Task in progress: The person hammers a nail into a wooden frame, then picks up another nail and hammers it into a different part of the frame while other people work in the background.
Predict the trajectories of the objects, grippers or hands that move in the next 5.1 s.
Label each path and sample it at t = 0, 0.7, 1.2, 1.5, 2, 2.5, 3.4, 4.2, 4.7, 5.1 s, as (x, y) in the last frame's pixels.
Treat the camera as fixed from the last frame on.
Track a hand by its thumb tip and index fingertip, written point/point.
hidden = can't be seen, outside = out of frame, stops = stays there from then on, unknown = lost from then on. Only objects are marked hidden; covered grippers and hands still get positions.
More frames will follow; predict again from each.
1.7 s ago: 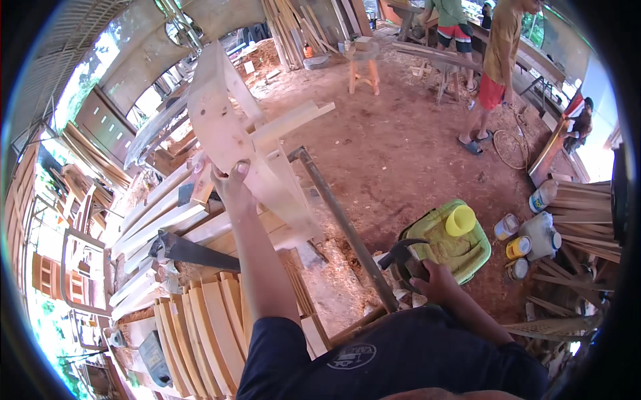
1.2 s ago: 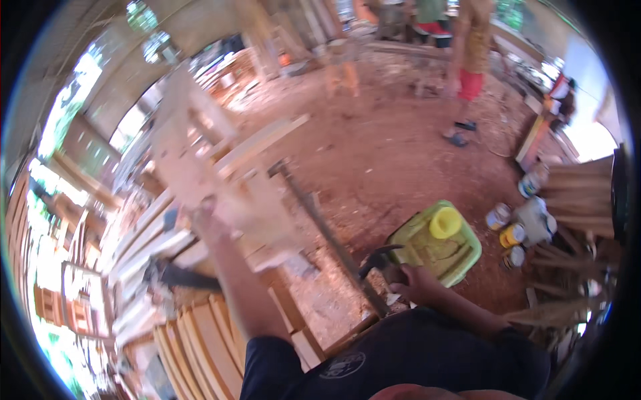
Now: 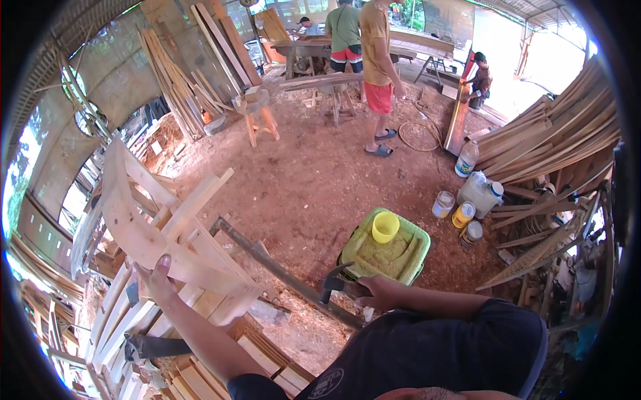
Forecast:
claw hammer with wooden handle: (351, 289) (321, 265) (327, 259) (311, 251) (290, 233) (233, 212) (166, 227) (157, 228) (149, 207) (152, 206)
left hand: (163, 256)/(142, 241) (296, 281)/(291, 270) (312, 282)/(316, 275) (247, 291)/(247, 285) (151, 242)/(150, 237) (151, 243)/(149, 235) (152, 240)/(149, 236) (146, 236)/(143, 233) (147, 236)/(143, 233) (154, 235)/(136, 230)
right hand: (359, 302)/(363, 290) (320, 288)/(319, 264) (322, 282)/(321, 266) (310, 273)/(311, 260) (301, 254)/(305, 251) (252, 250)/(243, 216) (200, 260)/(165, 210) (192, 242)/(148, 203) (177, 235)/(140, 183) (188, 239)/(146, 198)

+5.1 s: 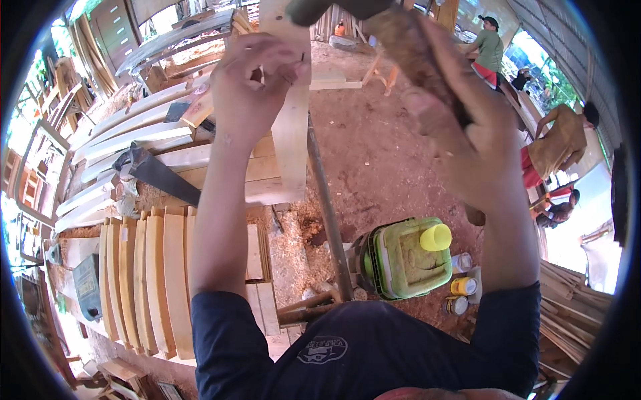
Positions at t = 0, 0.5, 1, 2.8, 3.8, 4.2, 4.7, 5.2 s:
claw hammer with wooden handle: (406, 42) (384, 38) (516, 21) (569, 51) (342, 62) (349, 71) (443, 76) (439, 74)
thin metal nail: (302, 58) (294, 70) stops
left hand: (295, 69)/(278, 49) (313, 74)/(288, 63) (304, 75)/(280, 65) (309, 93)/(280, 68) (311, 90)/(286, 65) (311, 91)/(285, 67) (289, 95)/(261, 67) (290, 94)/(264, 70)
right hand: (407, 103)/(403, 30) (407, 96)/(405, 17) (481, 65)/(468, 5) (506, 95)/(496, 10) (430, 109)/(448, 22) (409, 113)/(408, 41) (445, 131)/(459, 73) (439, 128)/(457, 67)

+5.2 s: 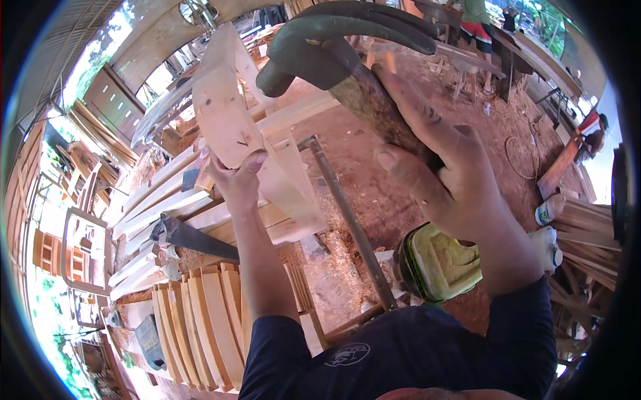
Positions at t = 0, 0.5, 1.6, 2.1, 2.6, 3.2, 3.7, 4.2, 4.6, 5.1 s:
claw hammer with wooden handle: (365, 95) (282, 122) (558, 121) (295, 116) (290, 150) (394, 43) (389, 72) (416, 233) (409, 234) (405, 234)
left hand: (263, 150)/(236, 133) (277, 144)/(251, 123) (281, 143)/(253, 122) (279, 151)/(252, 123) (273, 153)/(249, 124) (269, 154)/(248, 125) (269, 154)/(247, 126) (266, 150)/(244, 132) (265, 159)/(230, 145) (247, 152)/(212, 152)
right hand: (387, 158)/(383, 74) (337, 160)/(307, 81) (361, 186)/(376, 24) (327, 187)/(332, 124) (332, 193)/(315, 131) (338, 207)/(319, 99) (322, 188)/(296, 76) (414, 255)/(419, 225) (413, 251)/(411, 221) (408, 250)/(408, 219)

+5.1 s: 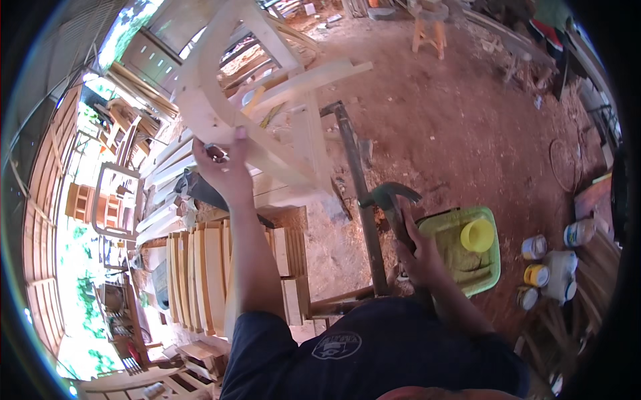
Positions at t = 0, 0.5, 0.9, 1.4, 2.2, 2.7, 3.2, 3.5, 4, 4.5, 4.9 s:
claw hammer with wooden handle: (399, 225) (394, 228) (369, 245) (363, 251) (360, 255) (369, 246) (379, 239) (370, 233) (389, 225) (410, 222) (409, 222)
left hand: (230, 128)/(204, 126) (205, 45)/(220, 49) (203, 44)/(220, 49) (204, 43)/(221, 48) (205, 42)/(223, 49) (192, 50)/(189, 61) (162, 66)/(167, 64) (147, 71)/(150, 68) (148, 97)/(142, 90) (382, 228)/(393, 213) (383, 238)/(391, 224)
right hand: (398, 243)/(406, 210) (390, 250)/(402, 217) (369, 269)/(380, 233) (364, 275)/(371, 237) (363, 279)/(369, 241) (371, 273)/(378, 239) (381, 261)/(384, 230) (376, 255)/(378, 225) (385, 254)/(388, 219) (389, 257)/(392, 247) (395, 252)/(396, 251)

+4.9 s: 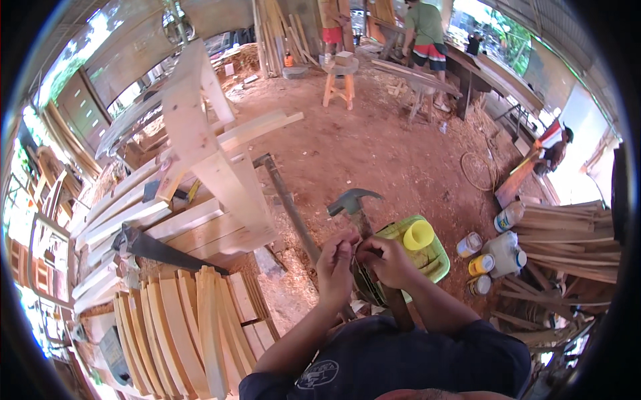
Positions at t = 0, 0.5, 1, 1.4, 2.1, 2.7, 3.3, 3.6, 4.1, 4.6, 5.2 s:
claw hammer with wooden handle: (364, 228) (347, 206) (344, 191) (305, 175) (211, 129) (197, 145) (190, 67) (188, 103) (302, 42) (258, 117) (202, 133)
left hand: (346, 245)/(349, 233) (288, 228)/(290, 217) (182, 147)/(184, 142) (181, 146)/(183, 140) (185, 147)/(182, 139) (188, 142)/(186, 135) (170, 136)/(169, 123) (171, 103)/(213, 94) (173, 104)/(211, 94) (171, 106)/(206, 95) (165, 111)/(200, 96)
right hand: (359, 256)/(359, 256) (351, 238)/(348, 232) (350, 231)/(347, 220) (319, 225)/(314, 197) (237, 176)/(199, 110) (240, 174)/(197, 114) (207, 162)/(191, 42) (211, 137)/(183, 26) (286, 137)/(248, 77) (222, 186)/(210, 110) (210, 175)/(190, 118)

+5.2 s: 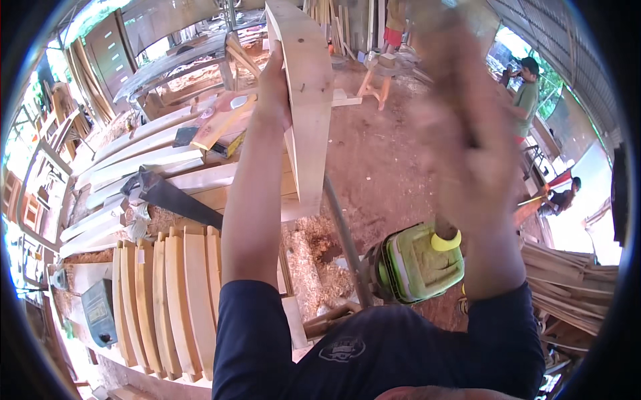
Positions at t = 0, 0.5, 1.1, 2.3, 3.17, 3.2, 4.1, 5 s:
claw hammer with wooden handle: (448, 75) (598, 124) (377, 107) (411, 94) (377, 232) (377, 243) (369, 272) (473, 299)
left hand: (273, 42)/(312, 44) (285, 42)/(321, 45) (277, 59)/(322, 61) unknown
right hand: (437, 113)/(428, 56) (432, 136)/(447, 62) (398, 152)/(402, 97) (404, 151)/(421, 91) (385, 249)/(384, 216) (383, 259)/(382, 228) (376, 286)/(373, 262) (477, 304)/(472, 296)

